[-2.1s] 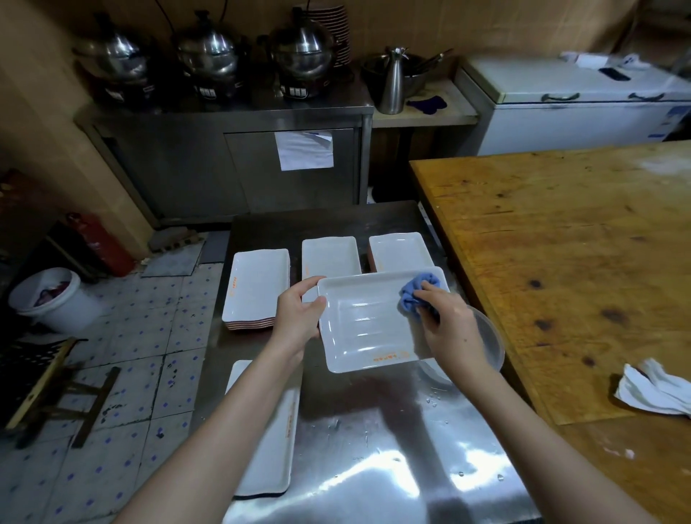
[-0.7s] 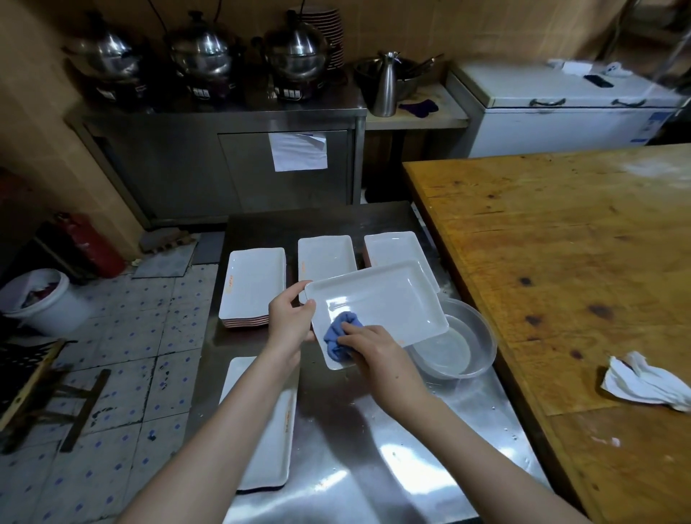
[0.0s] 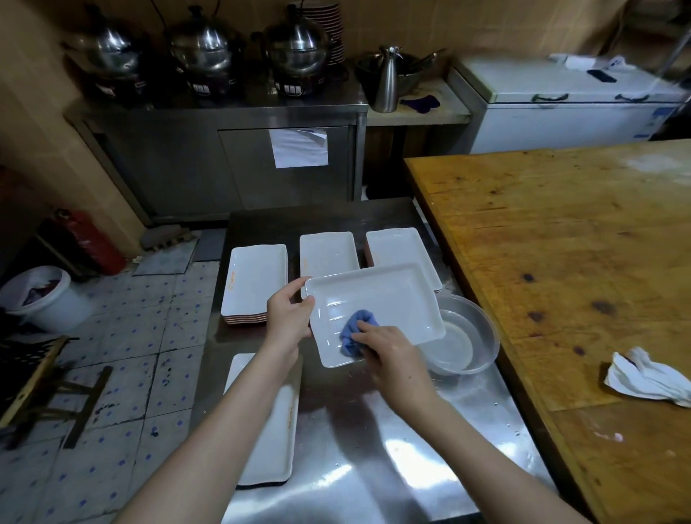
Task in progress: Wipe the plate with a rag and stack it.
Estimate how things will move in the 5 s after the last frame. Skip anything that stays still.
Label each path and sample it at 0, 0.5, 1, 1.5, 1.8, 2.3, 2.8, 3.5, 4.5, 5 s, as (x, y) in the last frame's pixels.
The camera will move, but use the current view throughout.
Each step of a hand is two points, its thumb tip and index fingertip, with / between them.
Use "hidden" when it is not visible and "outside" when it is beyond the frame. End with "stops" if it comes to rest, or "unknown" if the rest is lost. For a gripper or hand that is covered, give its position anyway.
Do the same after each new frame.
blue rag: (357, 332) (404, 321) (377, 306) (373, 313) (351, 319) (298, 342) (291, 352) (324, 338) (336, 302) (343, 305)
white rectangular plate: (374, 313) (363, 317) (372, 322) (346, 329) (316, 343) (247, 397) (255, 412) (262, 420) stops
left hand: (312, 294)/(312, 276) (304, 301)/(302, 281) (310, 303)/(311, 281) (281, 320)/(282, 298) (248, 343)/(247, 320) (167, 433)/(162, 416) (190, 472)/(184, 462) (211, 404)/(212, 392) (238, 309)/(220, 307) (231, 317)/(224, 311)
right hand: (366, 354)/(351, 342) (417, 332)/(406, 327) (386, 323)/(379, 319) (383, 330)/(376, 320) (364, 328)/(356, 321) (307, 346)/(296, 335) (301, 354)/(291, 344) (331, 342)/(324, 331) (339, 303)/(335, 293) (347, 307)/(342, 297)

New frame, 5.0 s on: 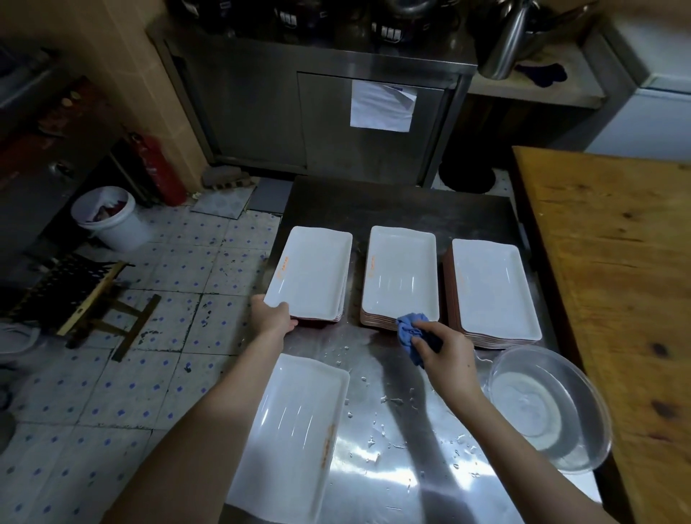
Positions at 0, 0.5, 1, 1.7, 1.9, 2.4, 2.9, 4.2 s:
blue rag: (412, 335) (429, 355) (496, 369) (554, 384) (548, 382) (535, 372) (487, 359) (450, 372)
white rectangular plate: (310, 272) (301, 300) (353, 314) (441, 339) (452, 342) (471, 358) (473, 383) (479, 396)
left hand: (278, 309)/(272, 300) (249, 329)/(260, 305) (286, 317)/(287, 296) (383, 296)/(386, 277) (405, 293)/(405, 270) (418, 303)/(429, 278) (423, 326)/(437, 306) (408, 334)/(422, 312)
right hand: (417, 339)/(414, 324) (433, 357)/(431, 341) (502, 373)/(504, 354) (564, 387)/(567, 367) (562, 387)/(563, 368) (543, 375)/(544, 356) (496, 363)/(495, 343) (454, 403)/(444, 381)

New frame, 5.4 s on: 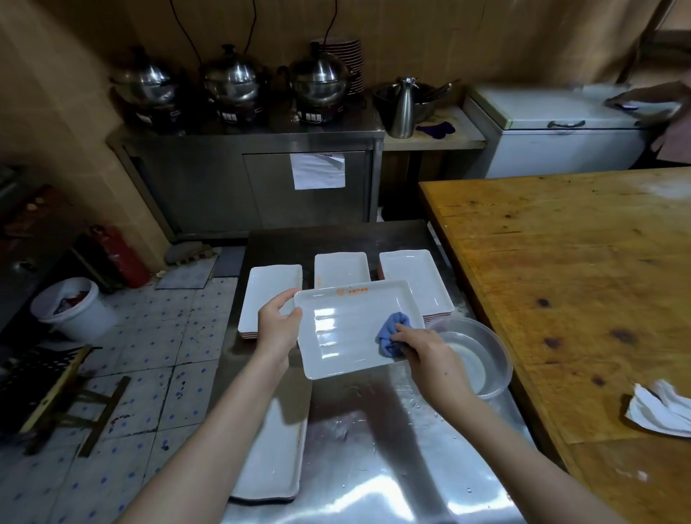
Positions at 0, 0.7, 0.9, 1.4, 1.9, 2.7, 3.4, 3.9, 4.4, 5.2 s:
blue rag: (393, 334) (343, 346) (377, 338) (382, 307) (322, 321) (295, 362) (314, 352) (320, 365) (317, 370) (355, 331)
white rectangular plate: (361, 328) (360, 326) (349, 328) (349, 341) (363, 340) (340, 330) (274, 381) (251, 429) (270, 434) (270, 434)
left hand: (299, 306)/(300, 288) (291, 310)/(296, 289) (281, 315)/(287, 293) (283, 324)/(294, 302) (288, 321)/(295, 299) (266, 329)/(267, 305) (199, 405)/(192, 383) (191, 481)/(177, 467) (193, 474)/(186, 458) (242, 351)/(234, 344)
right hand: (410, 350)/(394, 344) (364, 371)/(340, 360) (400, 361)/(374, 353) (397, 315)/(382, 308) (341, 333)/(318, 323) (317, 380)/(292, 388) (333, 358)/(315, 353) (335, 372)/(321, 361) (330, 375)/(317, 365) (364, 338)/(355, 327)

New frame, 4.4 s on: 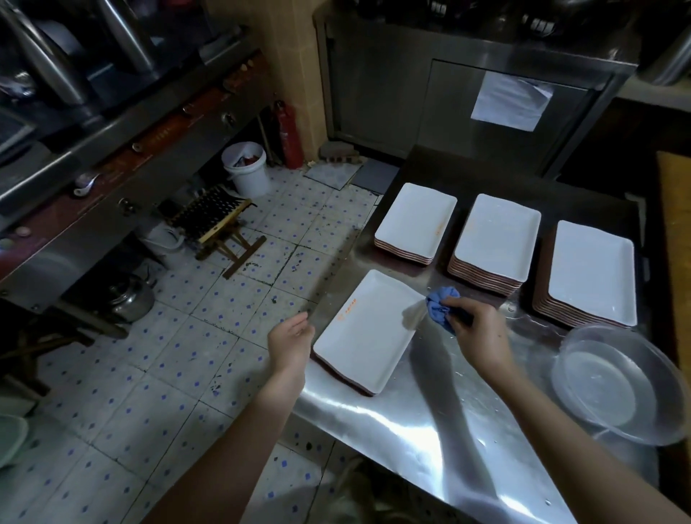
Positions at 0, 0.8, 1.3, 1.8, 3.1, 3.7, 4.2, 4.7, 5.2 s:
blue rag: (443, 306) (498, 289) (505, 289) (505, 291) (614, 329) (601, 311) (614, 297) (554, 268) (602, 283)
white rectangular plate: (416, 219) (416, 219) (417, 214) (407, 217) (526, 287) (557, 293) (560, 306) (570, 315) (558, 305)
left hand: (309, 330)/(306, 315) (375, 255)/(368, 246) (387, 239)/(382, 239) (366, 244)/(373, 235) (475, 234)/(487, 230) (525, 227)/(538, 220) (519, 237)/(531, 230) (516, 243)/(529, 238) (512, 238)/(522, 232)
right hand: (454, 317)/(445, 301) (506, 301)/(501, 285) (511, 301)/(506, 286) (512, 303)/(507, 288) (620, 345)/(621, 324) (611, 325)/(611, 305) (616, 310)/(622, 290) (553, 290)/(544, 274) (602, 305)/(596, 285)

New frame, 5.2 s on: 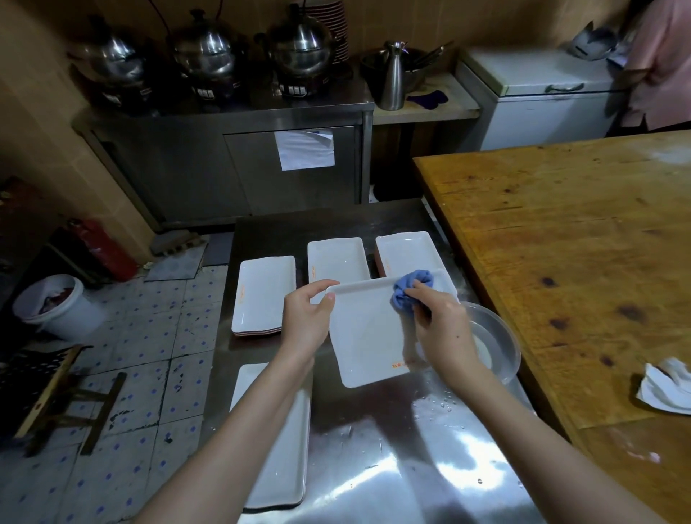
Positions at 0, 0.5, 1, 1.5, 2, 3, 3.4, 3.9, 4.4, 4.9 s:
blue rag: (411, 290) (385, 293) (359, 298) (413, 292) (346, 326) (341, 350) (407, 327) (338, 356) (405, 321) (333, 343)
white rectangular plate: (391, 327) (395, 328) (406, 324) (383, 329) (390, 327) (379, 321) (368, 325) (378, 324) (372, 328) (384, 328)
left hand: (333, 288)/(339, 280) (330, 291)/(335, 282) (336, 290)/(345, 281) (322, 293)/(332, 285) (321, 293)/(330, 283) (311, 294)/(319, 285) (299, 298)/(311, 289) (304, 301)/(313, 293) (302, 302)/(308, 294) (307, 306)/(317, 297)
right hand: (420, 307)/(409, 293) (392, 304)/(382, 292) (365, 320)/(356, 306) (423, 306)/(415, 288) (356, 348)/(346, 338) (361, 378)/(341, 368) (427, 347)/(414, 341) (354, 373)/(341, 371) (419, 336)/(407, 324) (346, 362)/(328, 353)

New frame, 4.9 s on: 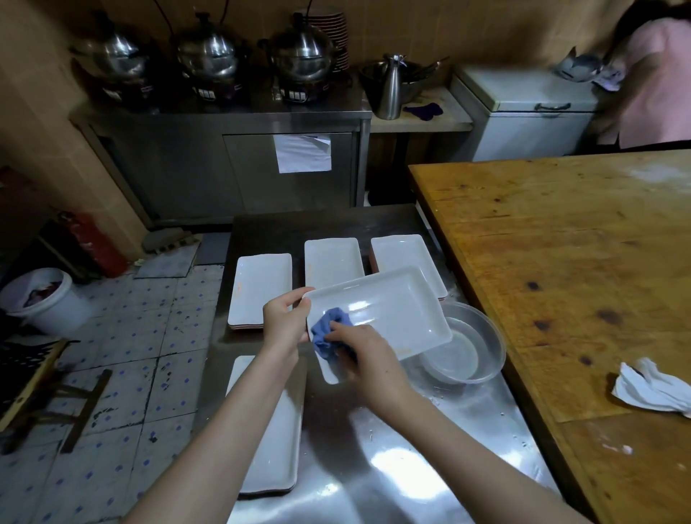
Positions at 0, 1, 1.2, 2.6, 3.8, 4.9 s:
blue rag: (330, 332) (281, 356) (288, 357) (323, 348) (471, 316) (445, 294)
white rectangular plate: (378, 322) (324, 339) (288, 352) (263, 420) stops
left hand: (306, 297)/(316, 289) (247, 332)/(253, 320) (211, 358)/(217, 347) (198, 450)/(193, 437) (341, 320)/(344, 312) (324, 304)/(327, 298)
right hand: (342, 350)/(325, 340) (294, 378)/(278, 371) (309, 363)/(292, 364) (333, 342)/(330, 339) (446, 304)/(462, 330) (424, 285)/(451, 304)

